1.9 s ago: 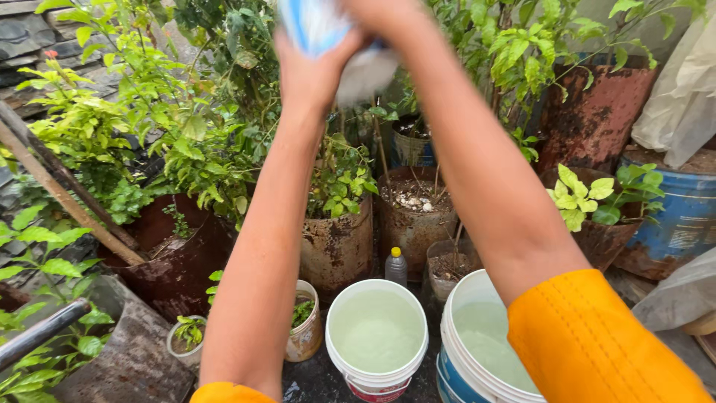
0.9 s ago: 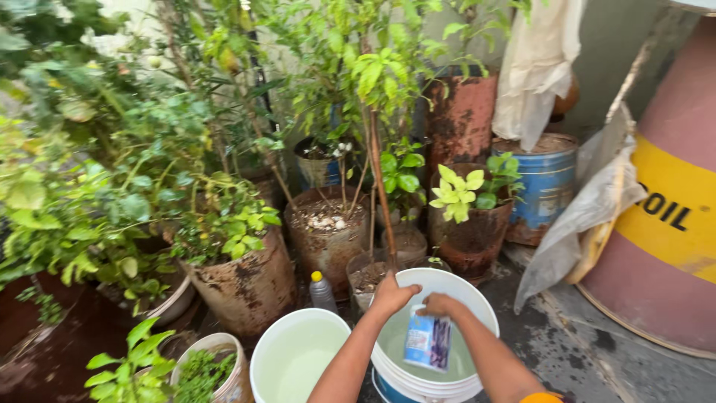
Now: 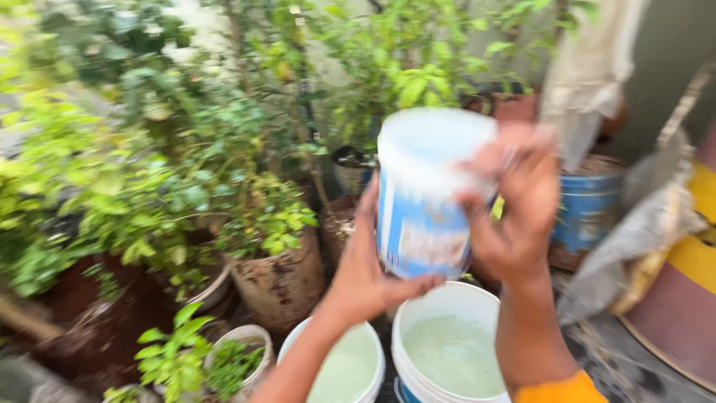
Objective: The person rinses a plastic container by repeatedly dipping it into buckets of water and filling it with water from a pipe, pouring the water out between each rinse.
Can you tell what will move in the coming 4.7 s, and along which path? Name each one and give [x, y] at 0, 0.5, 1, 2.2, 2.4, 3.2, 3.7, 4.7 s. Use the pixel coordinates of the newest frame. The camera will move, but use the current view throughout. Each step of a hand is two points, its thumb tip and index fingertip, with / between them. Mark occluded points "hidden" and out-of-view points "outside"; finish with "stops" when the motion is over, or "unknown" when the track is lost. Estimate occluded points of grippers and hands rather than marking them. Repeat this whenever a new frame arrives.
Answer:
small white plastic tub with blue label: [431, 196] [204, 235] outside [462, 357] [461, 366] [315, 197] [63, 249] [18, 217]
left hand: [431, 276]/[371, 177] [219, 270]/[168, 231] [49, 234]/outside [455, 341]/[421, 323] [447, 348]/[419, 332] [315, 317]/[227, 221] [94, 317]/outside [60, 323]/outside
right hand: [444, 178]/[454, 153] [189, 191]/[199, 177] outside/[10, 120] [444, 349]/[453, 311] [446, 363]/[453, 322] [272, 240]/[352, 145] [29, 255]/[51, 160] outside/[27, 141]

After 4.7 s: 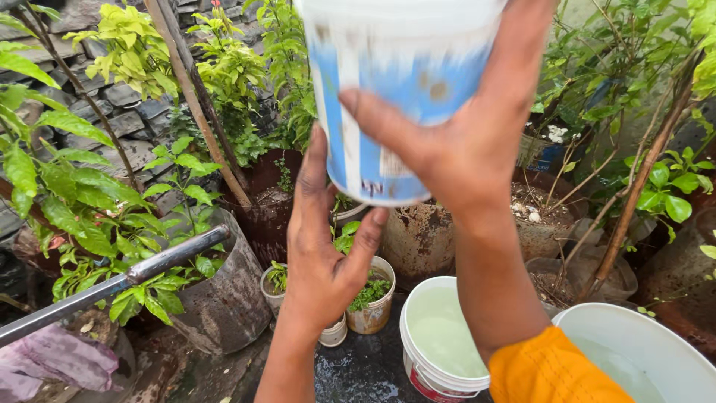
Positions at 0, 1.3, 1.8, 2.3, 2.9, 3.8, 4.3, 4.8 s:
small white plastic tub with blue label: [392, 90] [466, 226] [585, 349] [595, 355] [595, 379] [437, 90] [401, 216] [446, 323]
left hand: [372, 202]/[309, 138] [466, 264]/[443, 215] [588, 358]/[591, 295] [582, 354]/[580, 299] [587, 379]/[578, 318] [426, 223]/[372, 171] [374, 240]/[365, 220] [436, 308]/[419, 284]
right hand: [357, 101]/[448, 6] [447, 222]/[485, 171] [567, 334]/[611, 304] [575, 344]/[617, 315] [568, 372]/[592, 334] [422, 133]/[470, 64] [363, 180]/[371, 162] [430, 302]/[447, 277]

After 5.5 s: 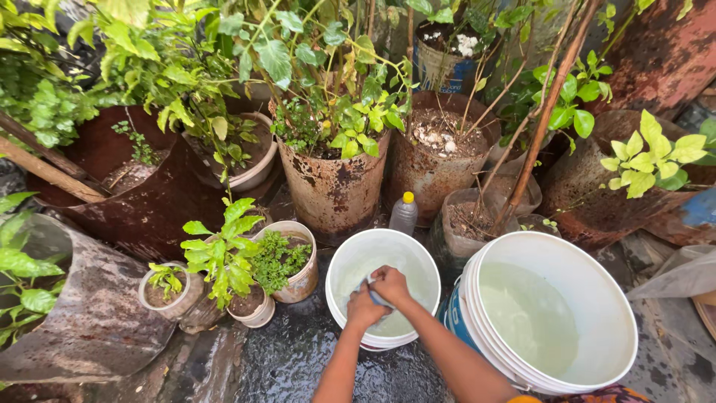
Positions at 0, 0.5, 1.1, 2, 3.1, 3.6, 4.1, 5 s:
small white plastic tub with blue label: [377, 293] [362, 288] [387, 279] [390, 288] [382, 280] [380, 332] outside [389, 308]
left hand: [388, 310]/[361, 278] [364, 299]/[346, 282] [376, 297]/[354, 286] [373, 290]/[381, 296] [385, 295]/[398, 268] outside/[281, 260] outside/[44, 19] [385, 282]/[368, 260]
right hand: [367, 285]/[378, 271] [354, 304]/[368, 265] [380, 291]/[407, 247] [391, 285]/[424, 258] [392, 296]/[394, 260] outside/[458, 391] outside [397, 269]/[407, 274]

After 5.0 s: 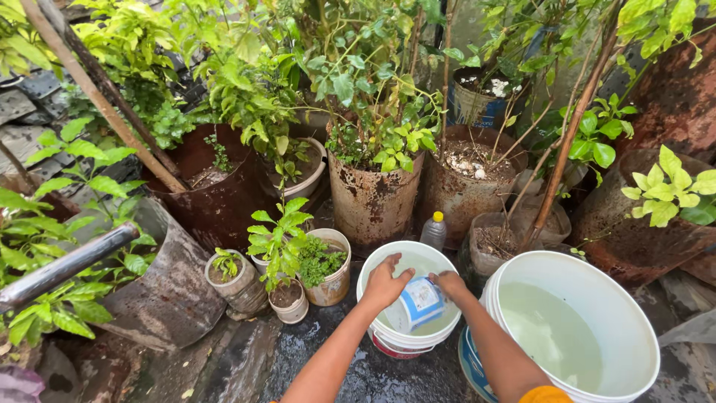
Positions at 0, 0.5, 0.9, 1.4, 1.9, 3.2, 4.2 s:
small white plastic tub with blue label: [414, 303] [418, 261] [448, 143] [251, 187] [213, 99] [425, 294] [277, 55]
left hand: [412, 271]/[398, 255] [417, 287]/[379, 236] [439, 234]/[348, 131] [280, 214]/[219, 172] [216, 117]/[191, 116] [432, 296]/[410, 264] [284, 85]/[292, 74]
right hand: [423, 272]/[433, 280] [423, 251]/[428, 238] [519, 147]/[529, 108] [242, 158]/[252, 138] [192, 67]/[216, 52] [428, 275]/[434, 267] [264, 37]/[269, 29]

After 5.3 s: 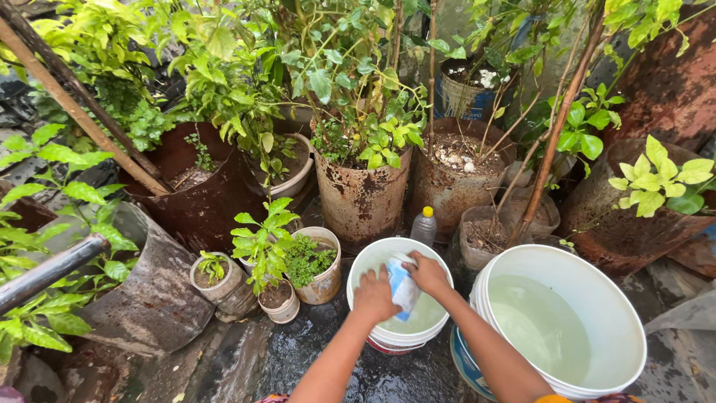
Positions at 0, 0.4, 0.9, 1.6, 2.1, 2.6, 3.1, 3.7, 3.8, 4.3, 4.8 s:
small white plastic tub with blue label: [401, 287] [385, 230] [275, 172] [394, 284] [391, 263] [188, 137] [336, 253] [396, 294] [393, 288] [377, 246] outside
left hand: [400, 314]/[379, 266] [394, 288]/[346, 214] [280, 179]/[288, 176] [385, 288]/[357, 248] [390, 304]/[355, 236] [248, 213]/[136, 155] [345, 272]/[298, 231] [390, 289]/[365, 247] [387, 288]/[361, 246] [378, 306]/[341, 221] outside
right hand: [402, 264]/[408, 256] [390, 248]/[394, 232] [236, 151]/[230, 105] [405, 263]/[419, 257] [399, 261]/[399, 247] [194, 98]/[202, 82] [338, 243]/[349, 219] [398, 271]/[410, 265] [397, 267]/[406, 259] [393, 270]/[401, 251] outside

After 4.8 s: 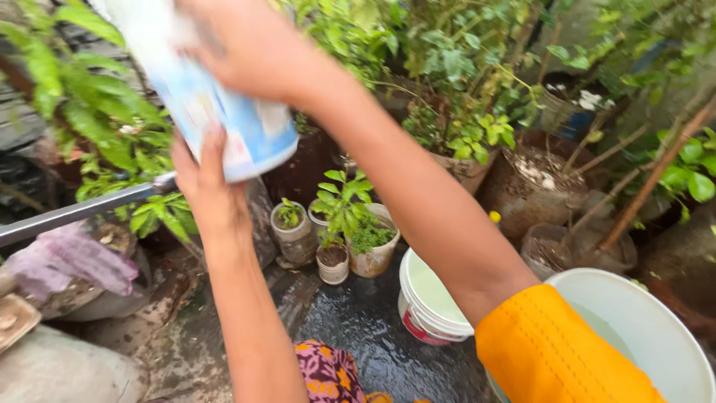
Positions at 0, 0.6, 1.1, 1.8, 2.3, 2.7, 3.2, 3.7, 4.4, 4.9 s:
small white plastic tub with blue label: [213, 84] [368, 138] [315, 195] [473, 274] [461, 284] [462, 258] [594, 229] outside [465, 274] [451, 282]
left hand: [215, 131]/[189, 108] [349, 242]/[282, 139] [323, 212]/[293, 184] [478, 278]/[458, 234] [465, 287]/[445, 245] [475, 266]/[439, 213] [581, 293]/[540, 210] outside [470, 298]/[450, 249] [454, 300]/[435, 252]
right hand: [177, 48]/[173, 5] [386, 137]/[394, 113] [306, 170]/[314, 150] [473, 252]/[479, 245] [467, 262]/[473, 259] [477, 236]/[476, 228] [627, 240]/[639, 227] unknown

